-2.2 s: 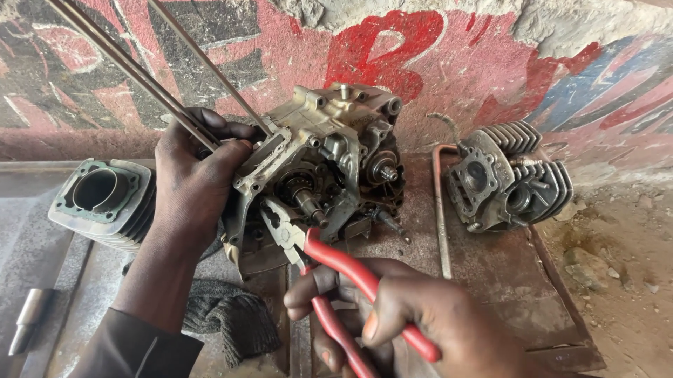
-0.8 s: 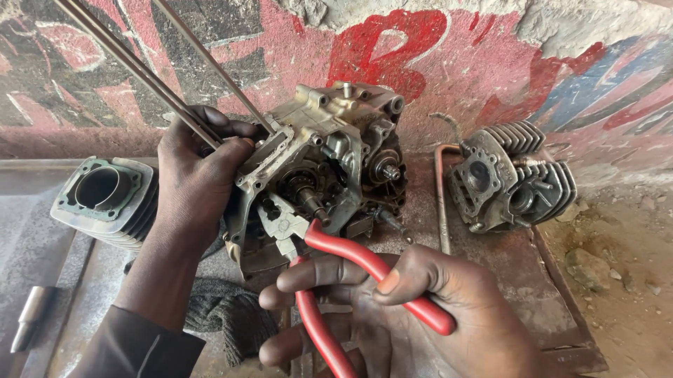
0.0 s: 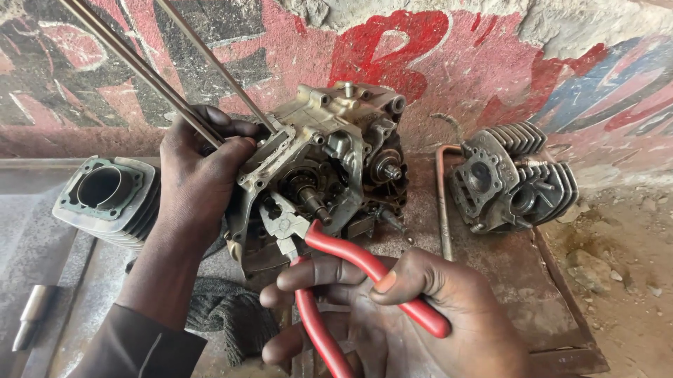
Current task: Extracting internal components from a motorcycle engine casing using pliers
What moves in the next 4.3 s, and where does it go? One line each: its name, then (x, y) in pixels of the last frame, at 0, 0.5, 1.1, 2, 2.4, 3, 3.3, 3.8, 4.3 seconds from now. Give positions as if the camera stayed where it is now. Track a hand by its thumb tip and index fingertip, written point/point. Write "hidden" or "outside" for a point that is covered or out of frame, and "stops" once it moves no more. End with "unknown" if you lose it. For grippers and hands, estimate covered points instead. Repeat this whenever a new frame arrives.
red-handled pliers: (313, 239) (307, 255) (312, 242) (313, 240) (313, 238) (309, 242) (308, 242) (305, 255) (309, 240)
right hand: (387, 290)/(289, 281) (355, 356)/(284, 312) (379, 302)/(286, 288) (379, 300)/(291, 283) (385, 289)/(286, 279) (386, 298)/(279, 279) (391, 296)/(283, 276) (355, 352)/(285, 282) (391, 298)/(285, 277)

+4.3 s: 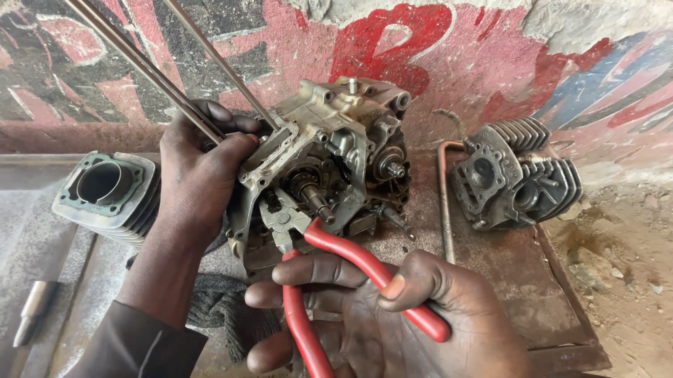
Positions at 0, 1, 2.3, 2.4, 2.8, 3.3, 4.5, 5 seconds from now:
right hand: (396, 296)/(288, 274) (397, 290)/(288, 265) (365, 345)/(287, 304) (376, 304)/(275, 285) (387, 302)/(279, 279) (362, 331)/(285, 292) (401, 290)/(295, 267) (388, 291)/(278, 276)

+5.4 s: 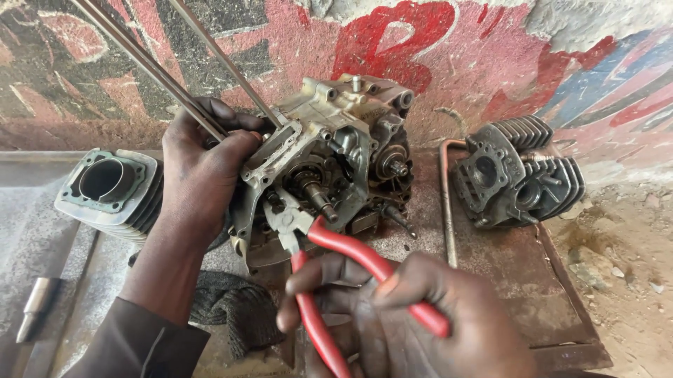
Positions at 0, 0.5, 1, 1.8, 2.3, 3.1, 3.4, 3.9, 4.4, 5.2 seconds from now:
red-handled pliers: (316, 237) (315, 233) (307, 256) (312, 247) (319, 230) (320, 233) (320, 234) (314, 239) stops
right hand: (388, 289)/(298, 286) (393, 286)/(284, 268) (341, 365)/(288, 297) (353, 347)/(293, 287) (408, 276)/(295, 255) (411, 279)/(298, 261) (403, 278)/(299, 260) (385, 291)/(278, 280) (382, 314)/(292, 298) (377, 331)/(303, 304)

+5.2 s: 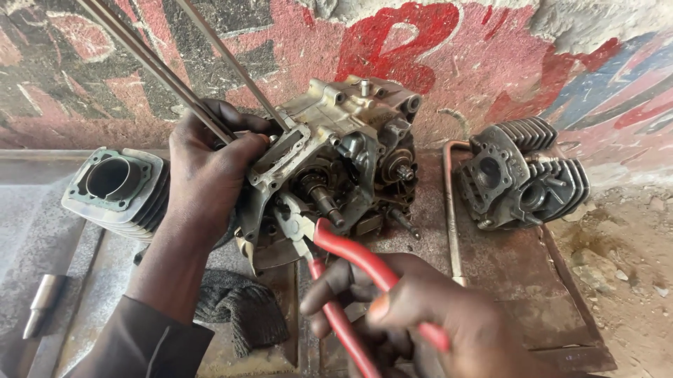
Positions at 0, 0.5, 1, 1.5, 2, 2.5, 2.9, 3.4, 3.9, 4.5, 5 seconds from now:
red-handled pliers: (322, 239) (329, 224) (312, 251) (327, 229) (319, 236) (327, 230) (322, 234) (318, 230) (314, 233) (316, 229) (319, 234)
small metal bolt: (281, 205) (283, 197) (283, 197) (284, 197) (281, 200) (274, 182) stops
left hand: (263, 142)/(236, 121) (261, 140)/(237, 121) (262, 140)/(238, 118) (262, 139)/(238, 117) (260, 140)/(237, 118) (261, 128)/(237, 111) (257, 117)/(232, 104) (253, 120)/(231, 102) (252, 123)/(229, 107) (252, 126)/(230, 108) (253, 130)/(230, 110)
right hand: (380, 328)/(306, 302) (416, 250)/(309, 257) (352, 326)/(295, 296) (411, 268)/(313, 269) (372, 319)/(372, 319) (393, 282)/(289, 270) (398, 292)/(284, 280) (399, 289)/(285, 277) (401, 303)/(281, 278) (400, 304)/(287, 281) (381, 338)/(305, 313)

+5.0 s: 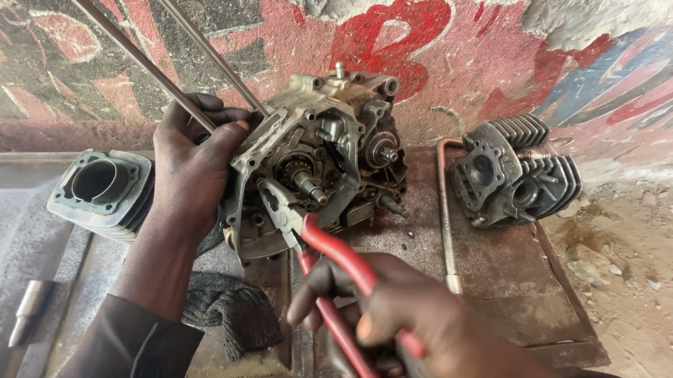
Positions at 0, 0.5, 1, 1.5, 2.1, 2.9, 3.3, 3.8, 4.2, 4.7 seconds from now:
red-handled pliers: (310, 234) (302, 230) (304, 237) (306, 232) (307, 236) (309, 262) (359, 270) (347, 268) (339, 276) (333, 287)
right hand: (374, 340)/(297, 315) (394, 296)/(271, 269) (369, 349)/(285, 276) (395, 295)/(280, 271) (380, 309)/(282, 296) (377, 342)/(316, 327) (427, 303)/(422, 292) (415, 285)/(376, 273) (372, 298)/(357, 293) (276, 212)/(284, 195)

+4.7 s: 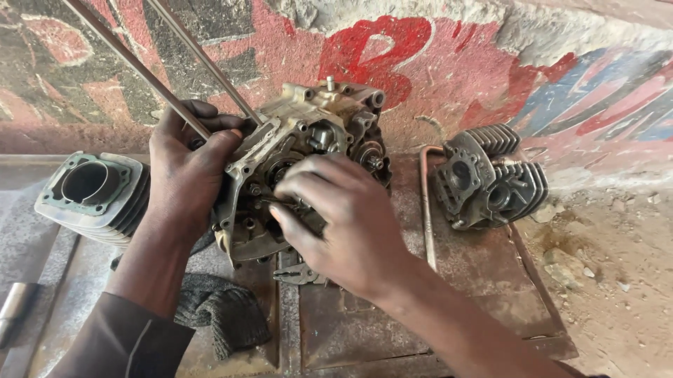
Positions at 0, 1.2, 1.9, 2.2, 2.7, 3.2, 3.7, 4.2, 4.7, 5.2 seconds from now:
small metal bolt: (254, 190) (258, 190) (257, 187) (258, 186) (255, 191) (258, 189) (257, 188) (276, 179) (341, 294) (310, 300)
right hand: (271, 211)/(278, 195) (248, 201)/(255, 189) (250, 199)/(256, 186) (250, 197)/(267, 187) (254, 204)/(256, 189) (257, 195)/(255, 184) (253, 195)/(255, 183) (284, 191)/(286, 176) (346, 307)/(341, 295) (314, 316)/(287, 292)

